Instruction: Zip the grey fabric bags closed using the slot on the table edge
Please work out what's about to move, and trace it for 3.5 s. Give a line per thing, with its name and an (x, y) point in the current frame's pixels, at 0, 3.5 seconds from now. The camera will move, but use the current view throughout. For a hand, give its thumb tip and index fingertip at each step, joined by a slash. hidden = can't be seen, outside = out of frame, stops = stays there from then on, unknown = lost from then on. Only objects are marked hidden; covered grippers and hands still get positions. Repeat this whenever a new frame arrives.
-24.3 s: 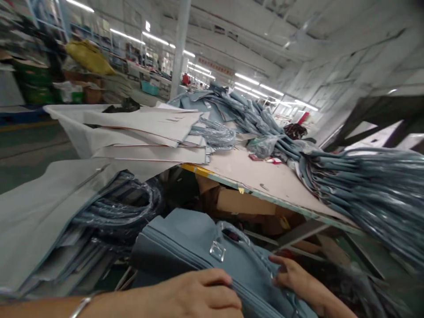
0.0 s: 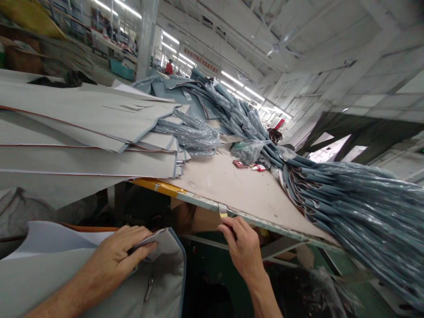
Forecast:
grey fabric bag panel with blue trim: (116, 283) outside
left hand: (155, 245)/(155, 247) (222, 292)/(199, 285)

